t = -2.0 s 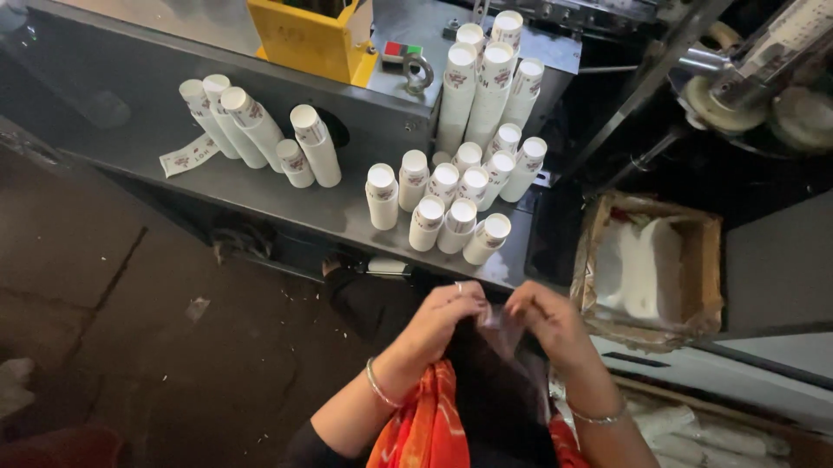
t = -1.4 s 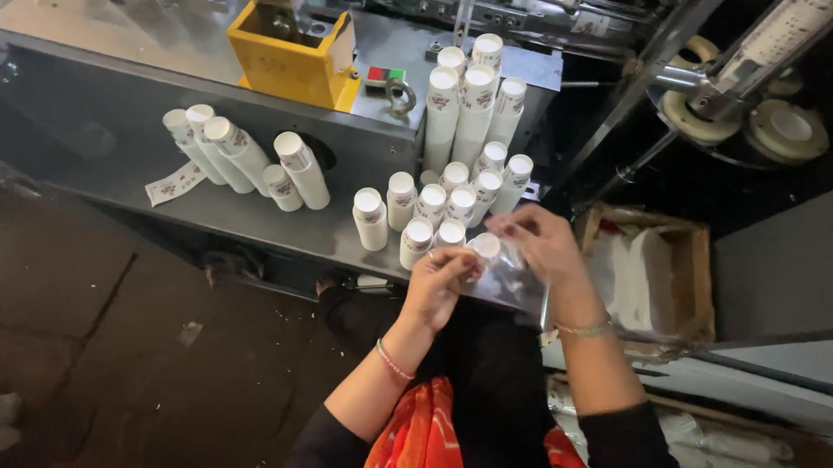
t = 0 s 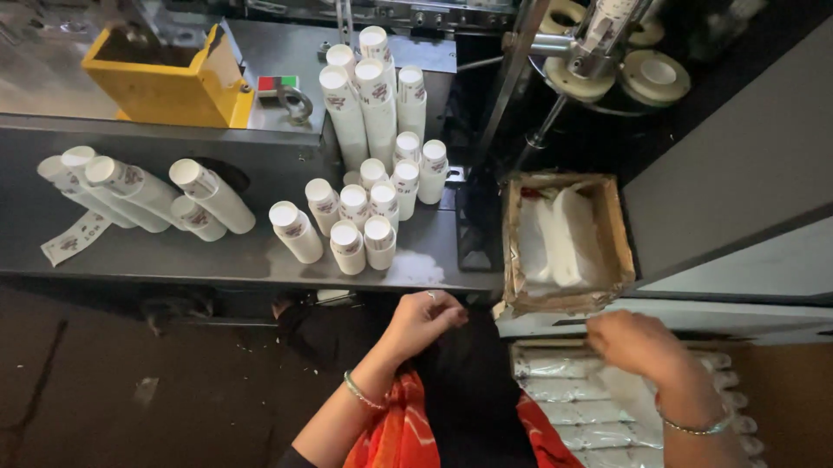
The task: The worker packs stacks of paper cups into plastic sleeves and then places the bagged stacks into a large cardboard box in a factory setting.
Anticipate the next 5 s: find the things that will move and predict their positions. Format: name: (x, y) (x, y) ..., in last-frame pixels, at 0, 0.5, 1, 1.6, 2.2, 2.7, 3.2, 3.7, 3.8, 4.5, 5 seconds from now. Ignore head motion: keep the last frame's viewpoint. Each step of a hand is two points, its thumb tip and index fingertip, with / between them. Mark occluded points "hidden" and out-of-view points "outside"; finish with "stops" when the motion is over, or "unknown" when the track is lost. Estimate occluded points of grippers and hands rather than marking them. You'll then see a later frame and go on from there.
stack of white paper cups: (380, 243) (380, 243) (380, 243) (380, 243) (380, 243) (388, 269) (429, 355) (537, 364) (612, 386) hidden hidden
clear plastic sleeve: hidden (578, 266) (492, 329) (482, 327) (416, 271) (417, 247) (431, 359) (537, 364) (612, 386) hidden hidden
clear plastic sleeve: hidden hidden hidden hidden hidden hidden hidden hidden hidden (532, 240) (435, 322)
left hand: (460, 312)/(463, 312) (440, 313)/(443, 315) (459, 302)/(466, 299) (414, 300)/(418, 298) (365, 283)/(365, 280) (363, 277)/(366, 276) (408, 294)/(415, 293) (461, 321)/(461, 317) (449, 310)/(451, 311) (436, 295)/(441, 301) (395, 293)/(402, 284)
right hand: (586, 339)/(584, 336) (535, 256)/(528, 241) (505, 323)/(494, 320) (449, 306)/(447, 307) (394, 246)/(396, 249) (408, 248)/(398, 245) (426, 304)/(418, 299) (535, 355)/(541, 344) (570, 339)/(572, 332) (531, 247)/(530, 240) (452, 322)/(451, 319)

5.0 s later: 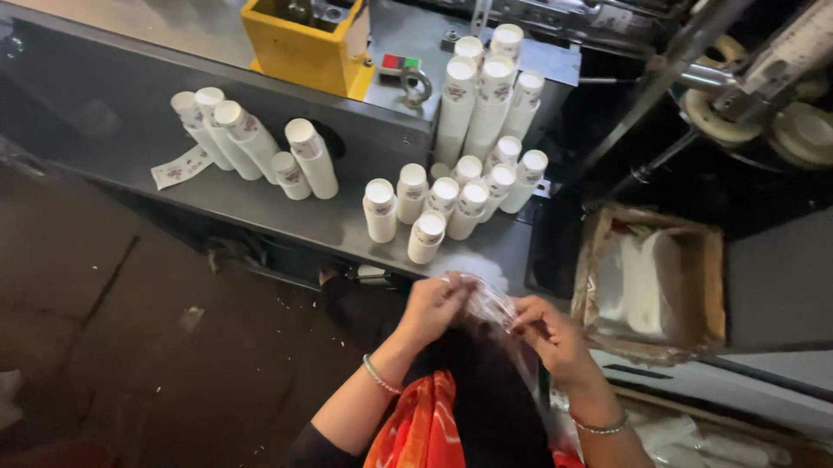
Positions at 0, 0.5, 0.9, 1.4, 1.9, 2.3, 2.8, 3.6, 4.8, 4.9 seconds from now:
stack of white paper cups: (467, 209) (467, 209) (456, 208) (451, 210) (438, 250) (438, 252) (446, 248) stops
stack of white paper cups: (496, 191) (496, 191) (496, 191) (496, 191) (496, 191) (496, 191) (481, 201) (482, 261) (490, 259) (481, 276)
clear plastic sleeve: (504, 325) (475, 344) (456, 352) (454, 354) (452, 348) (423, 312) (425, 336) (476, 366) (499, 281) (503, 291)
left hand: (468, 290)/(476, 283) (456, 297)/(459, 297) (444, 310)/(444, 313) (451, 314)/(449, 315) (436, 304)/(436, 299) (405, 269)/(395, 269) (421, 293)/(412, 292) (466, 338)/(492, 319) (466, 268)/(471, 270) (462, 277)/(464, 278)
right hand: (521, 329)/(520, 326) (491, 334)/(491, 336) (463, 213)/(480, 202) (456, 212)/(473, 205) (466, 256)/(474, 253) (463, 262)/(474, 262) (492, 203)/(501, 179) (496, 320)/(492, 296) (495, 241)/(492, 240) (492, 256)/(487, 255)

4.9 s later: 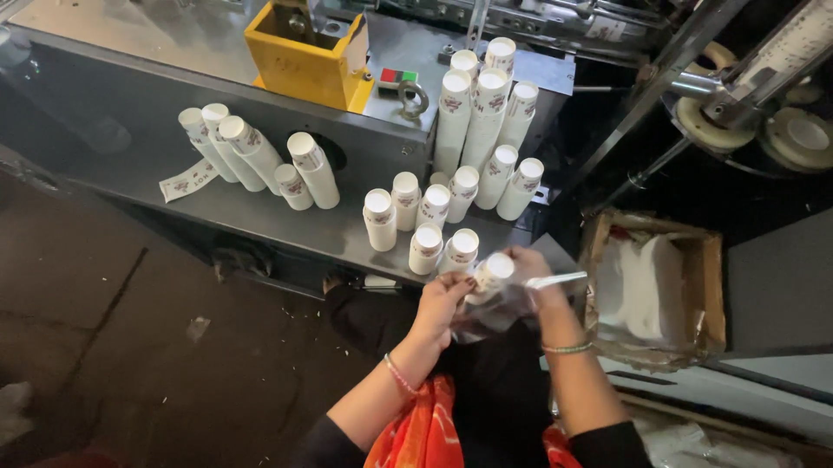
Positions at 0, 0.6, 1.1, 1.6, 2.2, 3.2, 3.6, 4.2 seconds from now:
stack of white paper cups: (488, 279) (495, 358) (512, 406) hidden hidden hidden hidden hidden
stack of white paper cups: (521, 189) (521, 189) (521, 189) (521, 189) (506, 207) (488, 262) stops
clear plastic sleeve: (510, 294) (495, 358) (512, 404) hidden hidden hidden hidden hidden
clear plastic sleeve: hidden hidden hidden (459, 305) (480, 279) (494, 351) (535, 363) (571, 373)
left hand: (470, 281)/(472, 282) (476, 289)/(480, 284) (523, 373)/(523, 356) (428, 272)/(431, 265) (459, 255)/(457, 249) (475, 293)/(477, 294) (475, 310)/(477, 307) (502, 336)/(494, 334)
right hand: (498, 260)/(494, 259) (494, 297)/(491, 293) (532, 363)/(540, 354) (590, 298)/(583, 291) (511, 215)/(528, 201) (514, 333)/(508, 341) (548, 358)/(518, 342) (521, 328)/(513, 344)

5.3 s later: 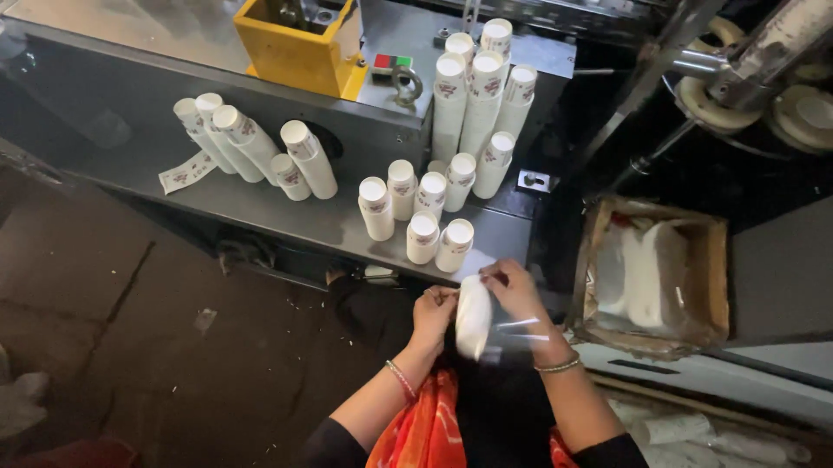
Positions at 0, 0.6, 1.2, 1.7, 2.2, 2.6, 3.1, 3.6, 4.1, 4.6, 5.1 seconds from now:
stack of white paper cups: (474, 316) (506, 383) hidden hidden hidden hidden hidden hidden hidden hidden hidden
stack of white paper cups: (493, 165) (493, 165) (493, 165) (493, 165) (493, 165) (493, 165) (503, 164) (487, 262) (490, 258) (490, 258) (494, 274)
clear plastic sleeve: (492, 328) (505, 384) hidden hidden hidden hidden hidden hidden hidden hidden hidden
clear plastic sleeve: hidden hidden hidden (624, 226) (613, 251) (547, 343) (491, 362) (484, 377) (497, 366) (517, 377) (518, 281)
left hand: (457, 296)/(458, 293) (527, 356)/(524, 338) unknown
right hand: (485, 279)/(485, 274) (541, 321)/(543, 323) (691, 351)/(704, 367) (605, 239)/(603, 232) (618, 238)/(623, 226) (543, 331)/(545, 328) (507, 160)/(522, 153) (498, 267)/(508, 253) (508, 337)/(509, 335) (504, 326)/(505, 329) (505, 243)/(502, 243)

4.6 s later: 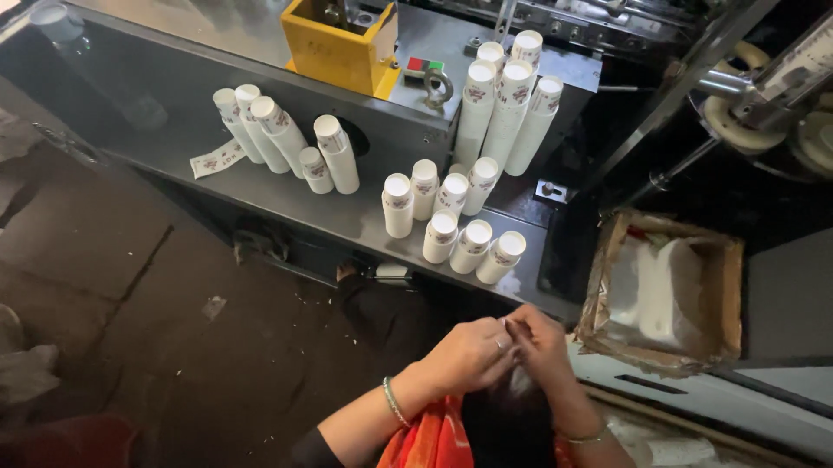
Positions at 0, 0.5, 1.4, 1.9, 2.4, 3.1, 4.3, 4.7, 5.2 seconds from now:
stack of white paper cups: (501, 257) (502, 271) (524, 361) (689, 464) hidden hidden hidden hidden hidden
clear plastic sleeve: (519, 371) (525, 280) (524, 357) (689, 464) hidden hidden hidden hidden hidden
clear plastic sleeve: hidden hidden hidden hidden (641, 273) (512, 349) (507, 344) (532, 372) (549, 302)
left hand: (514, 354)/(502, 352) (486, 270)/(490, 270) (521, 332)/(531, 321) (530, 338)/(533, 334) (512, 331)/(516, 331) (491, 299)/(490, 302) (498, 325)/(514, 305) (514, 337)/(506, 349) (488, 275)/(494, 275)
right hand: (508, 322)/(509, 325) (513, 242)/(511, 242) (551, 306)/(546, 299) (649, 410)/(663, 418) (628, 294)/(621, 274) (521, 340)/(521, 340) (506, 341)/(511, 334) (517, 334)/(524, 338) (534, 257)/(538, 260)

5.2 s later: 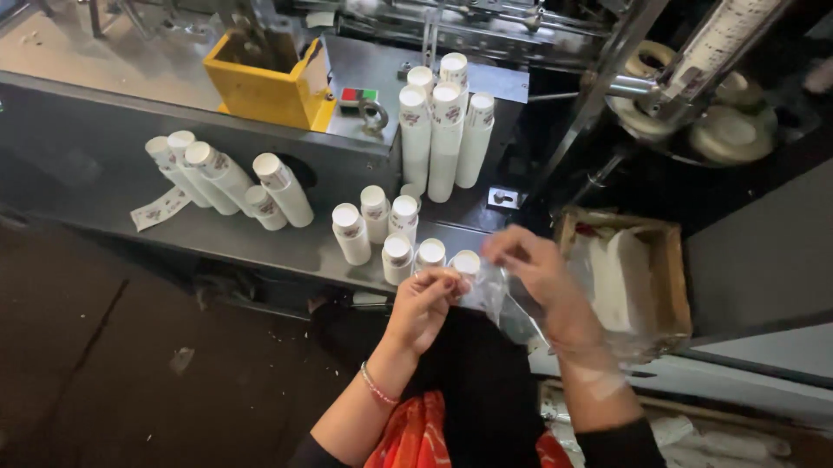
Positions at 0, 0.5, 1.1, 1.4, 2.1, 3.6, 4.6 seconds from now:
stack of white paper cups: (429, 256) (429, 256) (429, 256) (429, 256) (429, 256) (429, 256) (444, 317)
stack of white paper cups: (463, 269) (466, 333) (497, 393) (611, 414) hidden hidden hidden
clear plastic sleeve: (510, 302) (477, 338) (497, 393) (611, 414) hidden hidden hidden
clear plastic sleeve: hidden hidden hidden hidden (598, 278) (559, 367) (455, 321)
left hand: (450, 283)/(455, 282) (446, 306)/(447, 303) (504, 357)/(506, 344) (504, 348)/(508, 344) (486, 337)/(490, 339) (467, 341)/(469, 348) (429, 299)/(429, 296)
right hand: (491, 260)/(496, 262) (474, 288)/(471, 280) (516, 327)/(518, 321) (594, 393)/(596, 386) (582, 271)/(581, 263) (492, 339)/(488, 339) (452, 280)/(452, 273)

